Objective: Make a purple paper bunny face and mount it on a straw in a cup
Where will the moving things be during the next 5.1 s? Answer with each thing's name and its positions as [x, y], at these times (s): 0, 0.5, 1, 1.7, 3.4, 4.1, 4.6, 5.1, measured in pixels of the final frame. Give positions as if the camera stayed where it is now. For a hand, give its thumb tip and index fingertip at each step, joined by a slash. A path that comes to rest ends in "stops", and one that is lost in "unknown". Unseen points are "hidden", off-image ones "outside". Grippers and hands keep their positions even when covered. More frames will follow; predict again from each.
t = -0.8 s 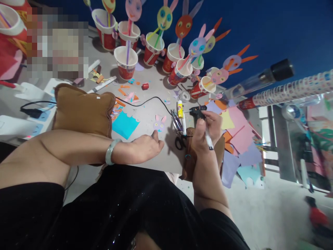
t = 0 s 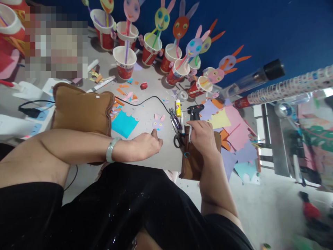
white marker pen: [190, 133] [185, 123] [185, 123] [184, 118] stops
purple paper bunny face: [158, 123] [158, 123] [158, 123] [158, 123] [151, 127] [150, 124] stops
right hand: [193, 129]/[185, 123] [187, 115]/[182, 112] [184, 114]/[182, 111] [172, 132]/[167, 127] [164, 134]/[155, 128] [123, 122]/[112, 114] [93, 149]/[87, 117] [99, 139]/[95, 116]

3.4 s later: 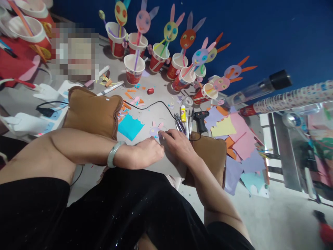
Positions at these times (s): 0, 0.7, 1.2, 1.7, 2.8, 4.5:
right hand: [168, 138]/[159, 132] [130, 125]/[119, 116] [100, 149]/[96, 119] [106, 140]/[103, 118] [144, 126]/[132, 125] [143, 120]/[128, 111]

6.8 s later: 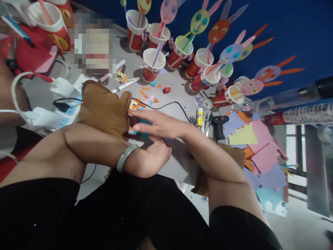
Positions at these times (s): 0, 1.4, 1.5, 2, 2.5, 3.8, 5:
turquoise paper sheet: [143, 130] [143, 130] [143, 130] [143, 134] [135, 126] [141, 124] [141, 124]
rounded purple paper scrap: hidden [153, 91] [140, 115] [133, 120] stops
left hand: [162, 148]/[165, 146] [158, 151]/[160, 149] [159, 155]/[162, 150] [160, 158]/[163, 155] [161, 158]/[165, 156] [168, 158]/[170, 160] [168, 158]/[170, 160]
right hand: [132, 130]/[127, 117] [161, 96]/[158, 98] [154, 118]/[149, 117] [141, 125]/[140, 120] [131, 128]/[130, 114] [175, 94]/[175, 85] [160, 94]/[160, 92]

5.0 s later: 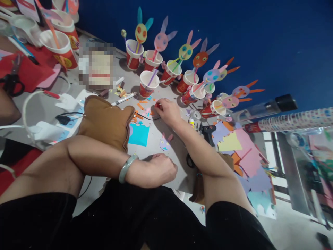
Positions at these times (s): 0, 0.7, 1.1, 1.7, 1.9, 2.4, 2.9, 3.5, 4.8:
small red sharpener: [158, 106] [134, 104] [131, 105] stops
left hand: [166, 167]/[167, 168] [166, 168]/[167, 170] [167, 167]/[168, 170] [165, 167]/[167, 169] [165, 167]/[167, 169] [165, 161]/[169, 156] [165, 161]/[168, 158] [163, 160]/[168, 156] [184, 166]/[181, 162]
right hand: [156, 107]/[155, 105] [133, 106]/[130, 106] [149, 106]/[146, 102] [171, 97]/[169, 97] [170, 98]/[168, 98] [170, 98]/[169, 97] [170, 98]/[169, 97] [185, 112]/[187, 112] [186, 128]/[189, 127]

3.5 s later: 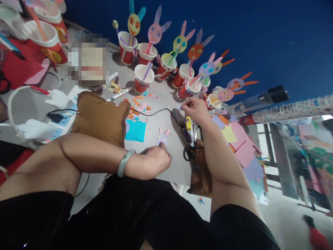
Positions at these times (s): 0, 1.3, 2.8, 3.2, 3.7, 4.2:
purple paper bunny face: [163, 138] [162, 137] [162, 137] [160, 136] [152, 139] [151, 138]
left hand: [161, 155]/[166, 151] [181, 160]/[178, 156] [180, 170]/[179, 172] [168, 183]/[168, 181] [163, 161]/[163, 163] [160, 155]/[160, 154]
right hand: [182, 107]/[183, 107] [182, 122]/[185, 121] [181, 137]/[180, 135] [163, 153]/[154, 148] [171, 151]/[166, 138] [183, 122]/[178, 114]

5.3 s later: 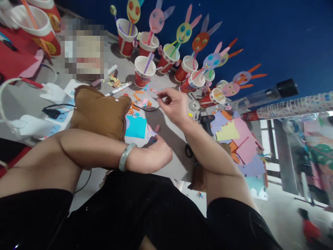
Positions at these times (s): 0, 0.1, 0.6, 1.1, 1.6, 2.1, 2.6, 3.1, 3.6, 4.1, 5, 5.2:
yellow glue stick: [190, 115] [190, 115] [184, 111] [186, 124] [183, 140] [179, 142] stops
angular purple paper scrap: [158, 98] [133, 99] [126, 109] stops
right hand: [158, 99]/[154, 96] [139, 104]/[134, 101] [183, 112]/[183, 109] [185, 127]/[189, 127] [181, 141]/[186, 142] [178, 140]/[184, 142] [179, 130]/[178, 132] [161, 111]/[158, 112] [170, 119]/[162, 115] [173, 119]/[163, 113] [177, 120]/[166, 115] [175, 112]/[166, 106]

